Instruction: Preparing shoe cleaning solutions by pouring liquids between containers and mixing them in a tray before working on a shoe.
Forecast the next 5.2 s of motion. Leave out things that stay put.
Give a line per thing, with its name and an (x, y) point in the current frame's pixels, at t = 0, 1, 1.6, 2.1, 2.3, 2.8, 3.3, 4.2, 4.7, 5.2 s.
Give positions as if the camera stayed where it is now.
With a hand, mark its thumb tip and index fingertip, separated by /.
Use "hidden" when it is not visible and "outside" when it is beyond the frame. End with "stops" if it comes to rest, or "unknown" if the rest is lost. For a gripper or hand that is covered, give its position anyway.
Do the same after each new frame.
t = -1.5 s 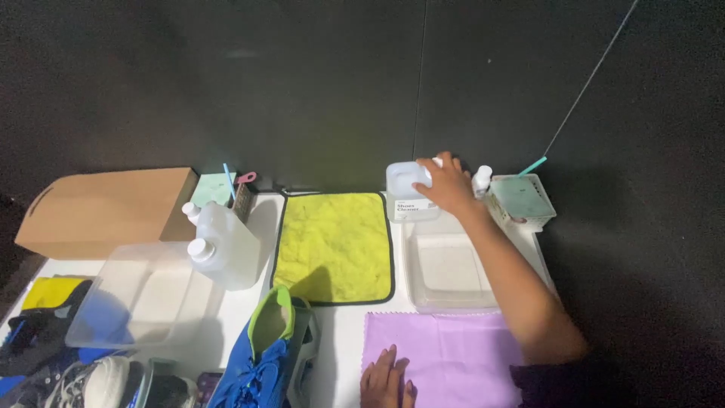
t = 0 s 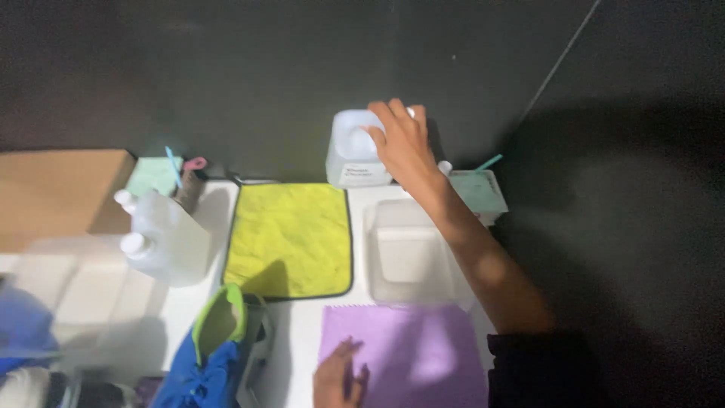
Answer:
translucent Shoes Cleaner jug: (360, 151) (381, 392) (389, 394) (388, 399) (386, 396) (389, 395) (391, 397) (393, 404) (395, 401) outside
white screw cap: (411, 112) (423, 370) (420, 383) (419, 388) (421, 393) (417, 383) (435, 387) (351, 398) (340, 389) (358, 374)
left hand: (362, 368)/(361, 344) (376, 406)/(365, 386) outside/(363, 389) outside/(364, 393) outside/(367, 392) outside/(367, 389) outside/(368, 388) outside/(350, 364) (345, 400)/(328, 362) (362, 384)/(351, 348)
right hand: (367, 125)/(369, 112) (391, 393)/(386, 377) (413, 401)/(409, 363) (418, 403)/(409, 387) outside/(408, 398) (445, 391)/(412, 404) (433, 402)/(421, 384) outside outside/(383, 398) outside

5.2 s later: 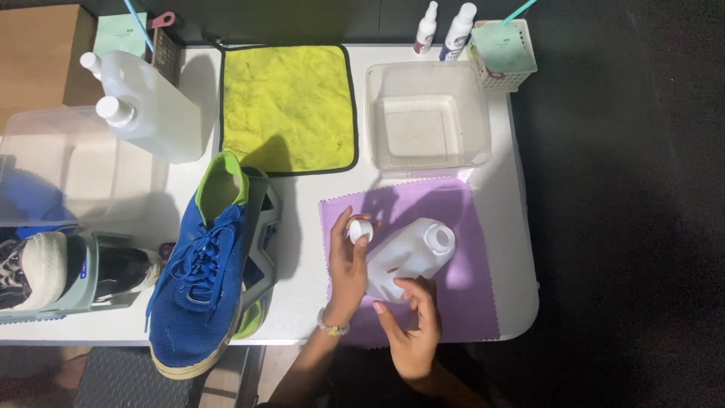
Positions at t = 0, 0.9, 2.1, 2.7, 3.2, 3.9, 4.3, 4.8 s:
translucent Shoes Cleaner jug: (408, 260) (427, 253) (431, 264) (438, 265) (436, 262) (454, 253) (469, 252) (461, 252)
white screw cap: (359, 231) (369, 211) (362, 227) (372, 236) (389, 218) (378, 221) (391, 232) (394, 236)
left hand: (363, 238)/(352, 209) (378, 215)/(377, 193) (375, 236)/(352, 202) (384, 252)/(370, 222) (398, 232)/(389, 202) (389, 237)/(376, 204) (400, 254)/(380, 210) (402, 257)/(391, 219)
right hand: (378, 303)/(395, 284) (438, 295)/(451, 307) (394, 287)/(466, 273) (414, 281)/(468, 270) (427, 290)/(470, 271) (476, 265)/(485, 256) (491, 262)/(498, 263) (474, 258)/(495, 262)

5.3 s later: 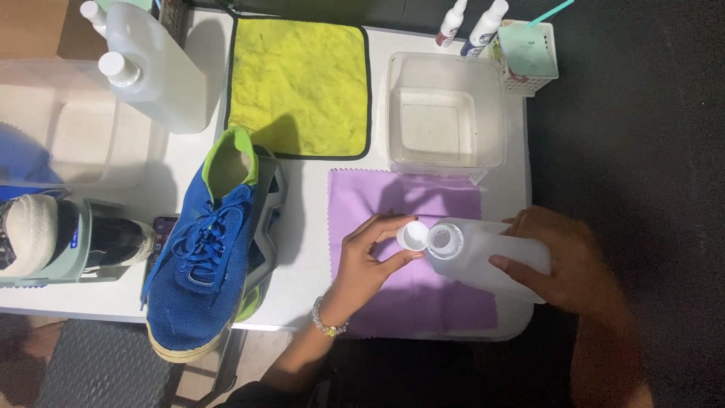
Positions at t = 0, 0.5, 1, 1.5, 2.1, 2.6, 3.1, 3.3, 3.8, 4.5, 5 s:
translucent Shoes Cleaner jug: (487, 258) (484, 259) (495, 252) (533, 179) (537, 122) (533, 117) (531, 118) (530, 119) (537, 116) (570, 120) (581, 137)
white screw cap: (413, 236) (413, 234) (419, 222) (452, 138) (450, 91) (447, 90) (448, 87) (451, 84) (462, 75) (441, 90) (431, 98)
left hand: (422, 256)/(412, 217) (420, 255)/(412, 217) (427, 243)/(418, 204) (459, 160)/(448, 121) (459, 108)/(448, 79) (455, 106)/(446, 78) (456, 104)/(446, 74) (459, 100)/(449, 72) (468, 94)/(457, 64) (449, 107)/(436, 79) (430, 114)/(438, 83)
right hand: (493, 261)/(508, 250) (489, 261)/(503, 248) (501, 242)/(517, 237) (543, 149)/(562, 154) (531, 80)/(538, 84) (525, 77)/(519, 66) (529, 78)/(544, 85) (534, 79)/(549, 85) (571, 80)/(587, 91) (637, 102)/(641, 124) (668, 125)/(666, 156)

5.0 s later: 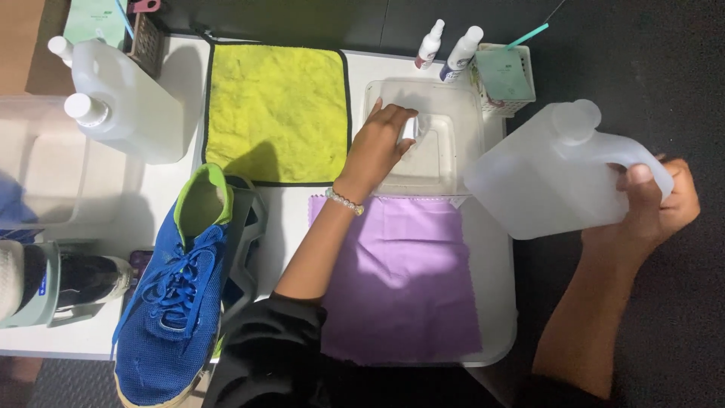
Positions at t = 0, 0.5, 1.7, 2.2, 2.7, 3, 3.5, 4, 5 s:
translucent Shoes Cleaner jug: (555, 173) (552, 191) (526, 226) (490, 243) (449, 259) (438, 263) (445, 266) (429, 262) (428, 266)
white screw cap: (409, 128) (424, 124) (425, 130) (420, 118) (431, 189) (429, 223) (429, 227) (421, 225) (429, 235)
left hand: (409, 143)/(416, 114) (410, 135)/(434, 98) (418, 142)/(420, 132) (426, 129)/(427, 104) (428, 199)/(437, 165) (429, 240)/(443, 205) (435, 257)/(452, 226) (430, 248)/(433, 220) (427, 305)/(409, 281)
right hand: (637, 168)/(637, 195) (633, 193)/(629, 219) (592, 236)/(596, 254) (541, 240)/(550, 259) (481, 257)/(487, 277) (469, 263)/(471, 277) (462, 268)/(464, 275) (435, 268)/(443, 274) (480, 244)/(482, 213)

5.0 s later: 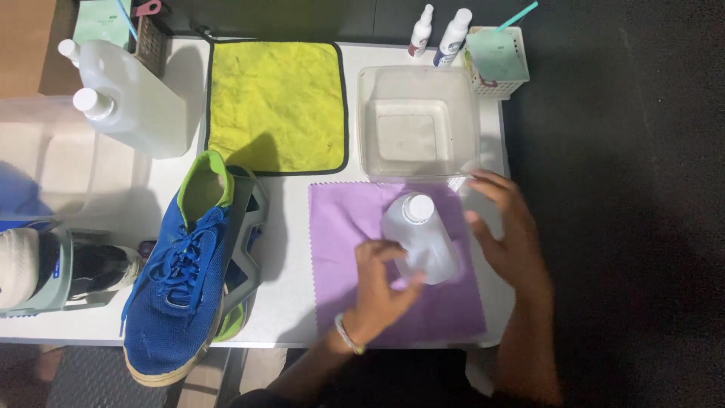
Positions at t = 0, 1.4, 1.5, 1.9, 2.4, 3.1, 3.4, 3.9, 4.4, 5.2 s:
translucent Shoes Cleaner jug: (421, 240) (419, 238) (418, 236) (419, 235) (419, 235) (417, 230) (414, 233) (415, 229) (432, 248) outside
white screw cap: (419, 207) (415, 207) (416, 209) (417, 207) (417, 209) (418, 205) (418, 204) (412, 192) hidden hidden
left hand: (422, 278)/(403, 255) (458, 272)/(440, 264) (456, 267)/(457, 269) (457, 267)/(460, 268) (456, 267)/(460, 271) (456, 268)/(458, 272) (456, 268)/(456, 269) (445, 253)/(416, 266) (433, 260)/(391, 258) (367, 282)/(346, 248)
right hand: (469, 213)/(470, 183) (422, 221)/(393, 196) (431, 217)/(407, 205) (423, 218)/(411, 202) (421, 225)/(402, 202) (415, 215)/(420, 197) (415, 215)/(418, 196) (438, 235)/(410, 217) (429, 245)/(425, 233) outside

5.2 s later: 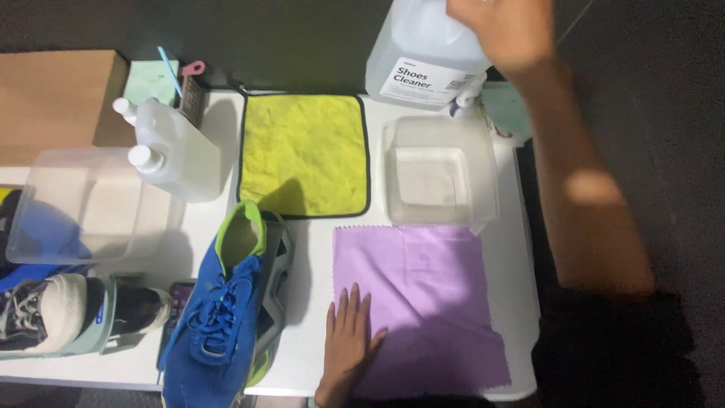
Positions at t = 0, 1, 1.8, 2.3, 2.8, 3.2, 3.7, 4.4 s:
translucent Shoes Cleaner jug: (428, 54) (406, 89) (398, 91) (395, 93) (405, 89) stops
small white bottle with blue label: (464, 100) (464, 100) (464, 100) (464, 100) (463, 95) (461, 96) (505, 94) (419, 307)
left hand: (387, 329)/(367, 294) (385, 336)/(367, 295) (384, 335)/(365, 295) (382, 334)/(363, 294) (383, 329)/(363, 293) (383, 333)/(364, 295) (361, 315)/(357, 289) (431, 318)/(420, 284)
right hand: (459, 4)/(487, 3) (409, 65)/(412, 53) (399, 75)/(403, 58) (397, 73)/(405, 61) (470, 71)/(484, 61) (462, 94)/(473, 81) (510, 98)/(530, 93) (423, 303)/(430, 280)

